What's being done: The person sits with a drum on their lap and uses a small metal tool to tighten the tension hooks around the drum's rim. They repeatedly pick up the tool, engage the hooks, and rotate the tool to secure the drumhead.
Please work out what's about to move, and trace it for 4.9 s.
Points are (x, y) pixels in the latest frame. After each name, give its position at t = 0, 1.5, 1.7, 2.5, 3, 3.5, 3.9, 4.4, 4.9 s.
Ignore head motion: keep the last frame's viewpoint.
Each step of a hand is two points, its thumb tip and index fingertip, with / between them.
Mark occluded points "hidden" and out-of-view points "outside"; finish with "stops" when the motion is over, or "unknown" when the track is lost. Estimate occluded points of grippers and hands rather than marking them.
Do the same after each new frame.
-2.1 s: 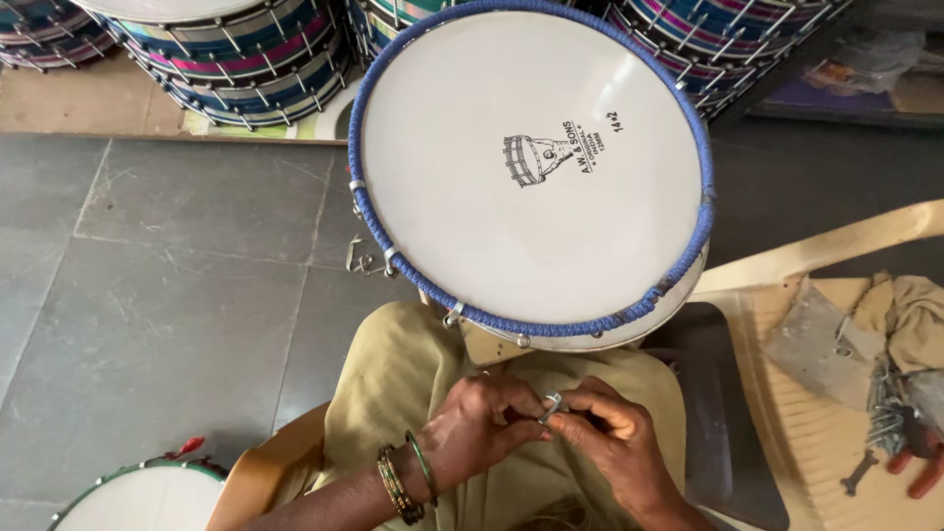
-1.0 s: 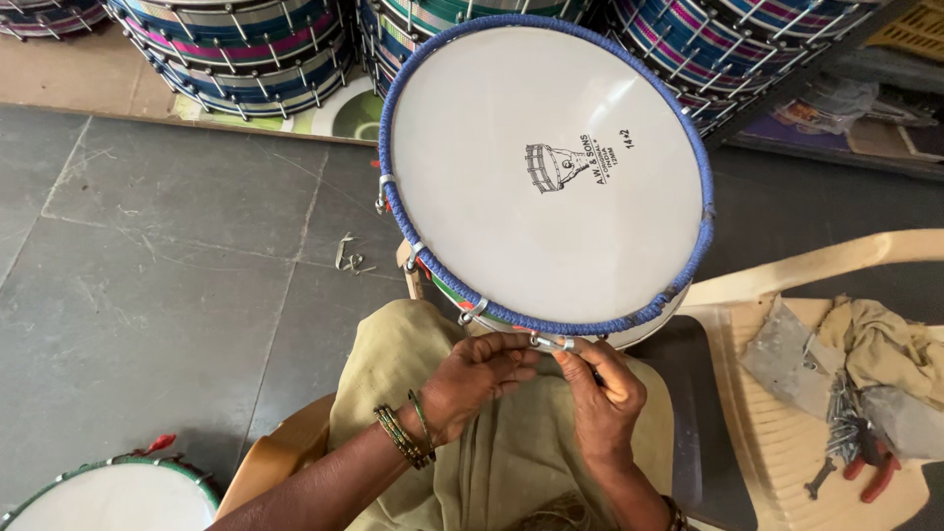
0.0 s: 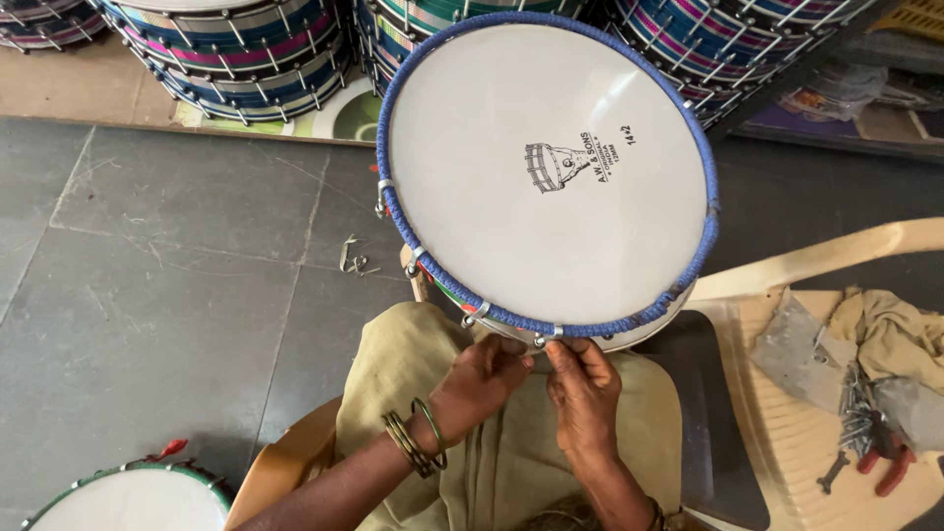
left hand: (534, 357)/(530, 351) (557, 349)/(568, 325) stops
right hand: (555, 346)/(555, 343) (532, 356)/(529, 354) (530, 356)/(526, 355) (533, 361)/(521, 354) (536, 354)/(523, 348) (543, 351)/(528, 352) (547, 352)/(532, 355) (540, 352)/(535, 348) (545, 355)/(525, 360)

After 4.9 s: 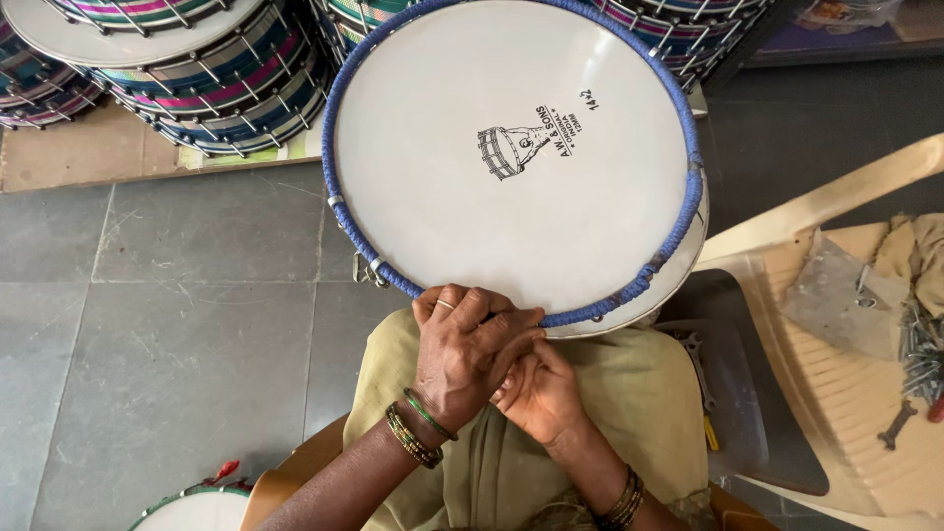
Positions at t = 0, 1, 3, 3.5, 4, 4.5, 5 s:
drum with blue rim and white head: (512, 158) (514, 160) (493, 156) (490, 150) (503, 170) (497, 158) (492, 162)
left hand: (529, 338)/(537, 310) (532, 339)/(537, 309) (509, 274)/(519, 266) (500, 263)/(512, 269) (524, 330)/(530, 318) (528, 325)/(533, 299) (529, 327)/(532, 301)

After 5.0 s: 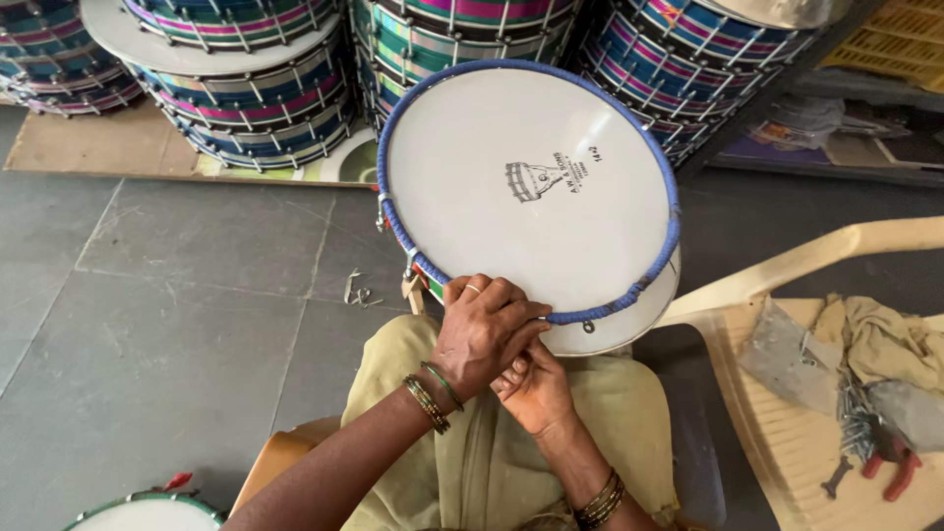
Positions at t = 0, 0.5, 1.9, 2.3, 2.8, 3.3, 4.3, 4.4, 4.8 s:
drum with blue rim and white head: (528, 192) (527, 196) (506, 213) (501, 209) (516, 202) (492, 202) (527, 200) (529, 198) (528, 186)
metal tension hook: (805, 347) (805, 347) (805, 347) (805, 347) (805, 347) (822, 343) (860, 303) (815, 288) (652, 303)
left hand: (542, 331)/(547, 309) (544, 333)/(547, 313) (619, 326)/(611, 298) (606, 326)/(602, 301) (524, 333)/(541, 305) (504, 331)/(518, 297) (521, 323)/(531, 291) (525, 322)/(532, 287) (519, 310)/(530, 276)
right hand: (532, 331)/(525, 349) (531, 337)/(525, 341) (642, 299)/(642, 278) (633, 301)/(636, 280) (613, 323)/(618, 303) (809, 346)/(804, 342) (833, 304)/(838, 300) (793, 300)/(794, 297) (644, 314)/(633, 312)

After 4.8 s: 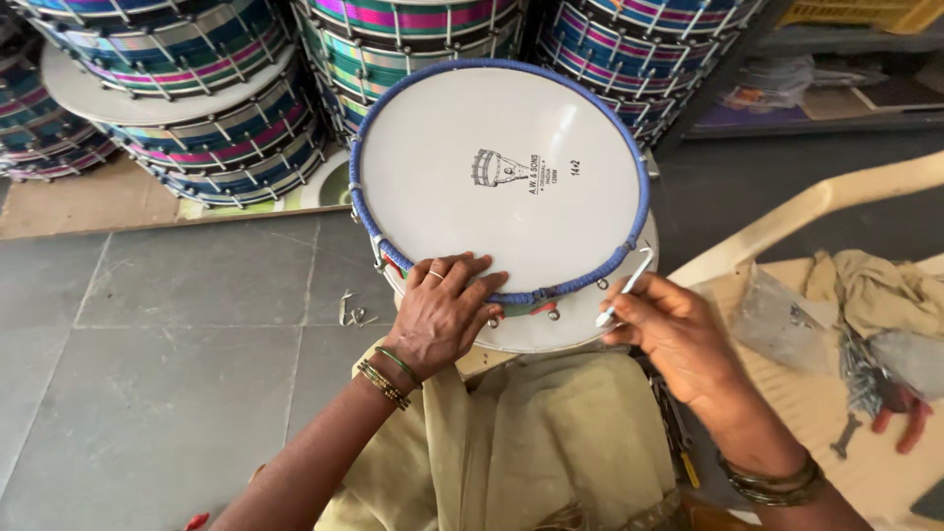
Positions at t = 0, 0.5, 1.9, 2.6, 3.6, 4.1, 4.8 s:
metal tension hook: (627, 285) (542, 367) (550, 366) (537, 356) hidden hidden (559, 404)
left hand: (496, 308)/(502, 273) (539, 368)/(556, 336) (542, 389)/(554, 368) (544, 385)/(546, 365) unknown
right hand: (620, 296)/(610, 295) (557, 382)/(537, 384) (557, 404)/(544, 403) (567, 398)/(548, 393) unknown

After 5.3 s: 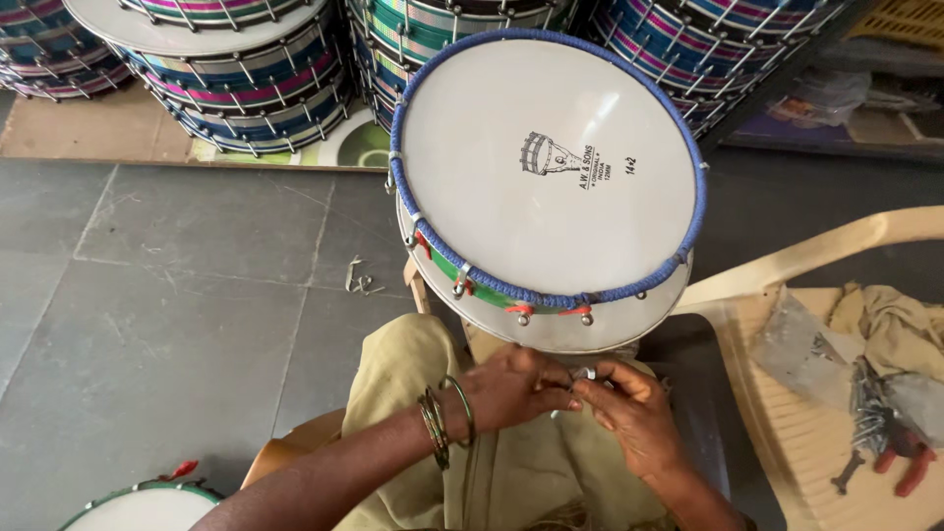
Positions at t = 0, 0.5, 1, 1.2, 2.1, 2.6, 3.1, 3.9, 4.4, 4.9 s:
metal tension hook: (577, 386) (538, 436) (568, 354) (566, 324) (544, 309) hidden hidden hidden hidden hidden
small metal nut: hidden hidden hidden hidden (570, 337) (530, 365) (518, 346) hidden hidden hidden
left hand: (576, 407)/(574, 391) (516, 261)/(508, 256) (520, 305)/(534, 282) (521, 308)/(534, 283) (537, 320)/(544, 294) stops
right hand: (588, 382)/(585, 377) (534, 427)/(539, 424) (584, 356)/(575, 347) (578, 332)/(574, 320) (542, 322)/(539, 324) (522, 366)/(523, 350) (526, 350)/(524, 345) (522, 339)/(513, 325) (525, 338)/(505, 330) (528, 343)/(510, 333)

